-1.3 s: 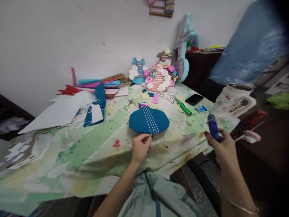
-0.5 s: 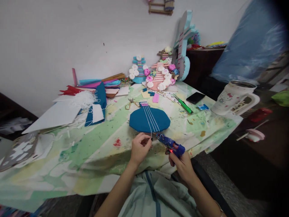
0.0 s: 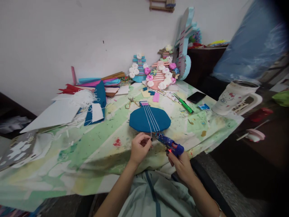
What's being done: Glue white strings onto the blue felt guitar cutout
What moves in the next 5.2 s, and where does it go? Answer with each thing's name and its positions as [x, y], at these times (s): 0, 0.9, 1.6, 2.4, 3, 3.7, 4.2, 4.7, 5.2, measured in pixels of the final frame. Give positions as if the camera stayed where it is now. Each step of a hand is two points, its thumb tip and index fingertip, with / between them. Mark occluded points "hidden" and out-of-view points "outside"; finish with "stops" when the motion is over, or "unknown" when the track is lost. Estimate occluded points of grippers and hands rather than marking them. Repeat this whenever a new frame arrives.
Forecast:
blue hot glue gun: [171, 146] [170, 147] [169, 147] [170, 148] [171, 145] [170, 144] [171, 145] [170, 145] [200, 139]
right hand: [167, 150]/[168, 153] [166, 152]/[166, 153] [165, 152]/[164, 150] [165, 152]/[167, 158] [169, 147]/[167, 155] [169, 147]/[166, 154] [170, 149]/[167, 156] [169, 149]/[166, 156] [192, 142]/[193, 144]

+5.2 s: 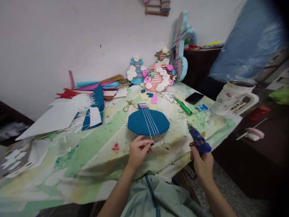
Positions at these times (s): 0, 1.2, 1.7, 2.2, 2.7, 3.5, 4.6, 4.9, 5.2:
blue hot glue gun: [199, 141] [199, 125] [197, 122] stops
right hand: [191, 144]/[192, 146] [197, 132]/[202, 127] [194, 128]/[202, 124] [149, 117]/[151, 118] [144, 117]/[147, 117] unknown

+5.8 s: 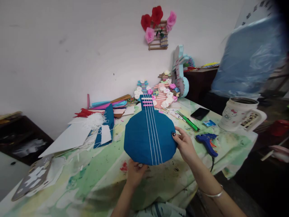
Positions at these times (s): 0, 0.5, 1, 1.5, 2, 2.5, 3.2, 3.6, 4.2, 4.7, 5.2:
blue hot glue gun: [206, 141] [206, 141] [206, 141] [206, 141] [208, 139] [202, 134] [163, 127] [162, 129] [161, 129] [160, 128] [159, 127]
blue felt guitar cutout: [149, 136] [130, 137] [139, 130] [139, 137] stops
white string: [151, 153] [132, 145] [146, 128] [150, 138] stops
left hand: [146, 161]/[146, 167] [124, 147]/[126, 148] [141, 127]/[143, 130] [146, 135]/[146, 137] [145, 134]/[146, 136] [146, 133]/[146, 135] stops
right hand: [171, 134]/[171, 129] [138, 147]/[139, 145] [131, 142]/[130, 140] [183, 158]/[180, 154] [206, 142]/[215, 141] [198, 138]/[197, 139] [162, 130]/[165, 132] [162, 131]/[165, 133] [161, 131]/[165, 133] [160, 130]/[164, 132] [158, 129]/[162, 132]

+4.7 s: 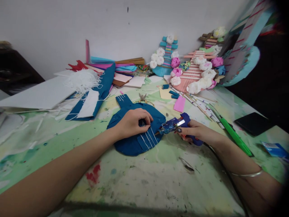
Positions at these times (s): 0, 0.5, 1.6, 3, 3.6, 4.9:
blue hot glue gun: [178, 125] [176, 123] [173, 119] stops
white string: [154, 135] [154, 135] [153, 132] [151, 130] stops
left hand: [149, 125]/[149, 127] [149, 125]/[149, 127] [148, 117]/[148, 122] [144, 116]/[147, 116] [143, 116]/[146, 113] [144, 116]/[145, 110]
right hand: [177, 131]/[183, 137] [175, 127]/[179, 134] [170, 122]/[174, 128] stops

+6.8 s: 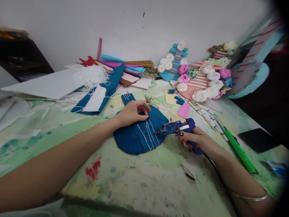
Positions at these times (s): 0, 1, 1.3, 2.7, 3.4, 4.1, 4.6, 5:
blue hot glue gun: [182, 129] [182, 130] [185, 129] [184, 131] [186, 132] [186, 134] [189, 136] [189, 135]
right hand: [179, 134]/[182, 138] [179, 135]/[182, 140] [182, 134]/[184, 139] [182, 137]/[186, 143] [183, 139]/[189, 146] [182, 141]/[190, 148] [184, 144]/[188, 149] [185, 142]/[192, 149]

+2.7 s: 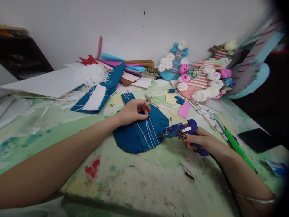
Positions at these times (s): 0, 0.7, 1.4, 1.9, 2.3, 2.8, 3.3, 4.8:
blue hot glue gun: [184, 131] [186, 132] [185, 133] [189, 135] [189, 134] [187, 132] stops
right hand: [181, 137]/[186, 142] [183, 138]/[189, 145] [182, 140]/[190, 148] [184, 143]/[188, 149] [184, 141]/[191, 149] [182, 138]/[188, 145] [182, 139]/[187, 147] [183, 140]/[189, 148]

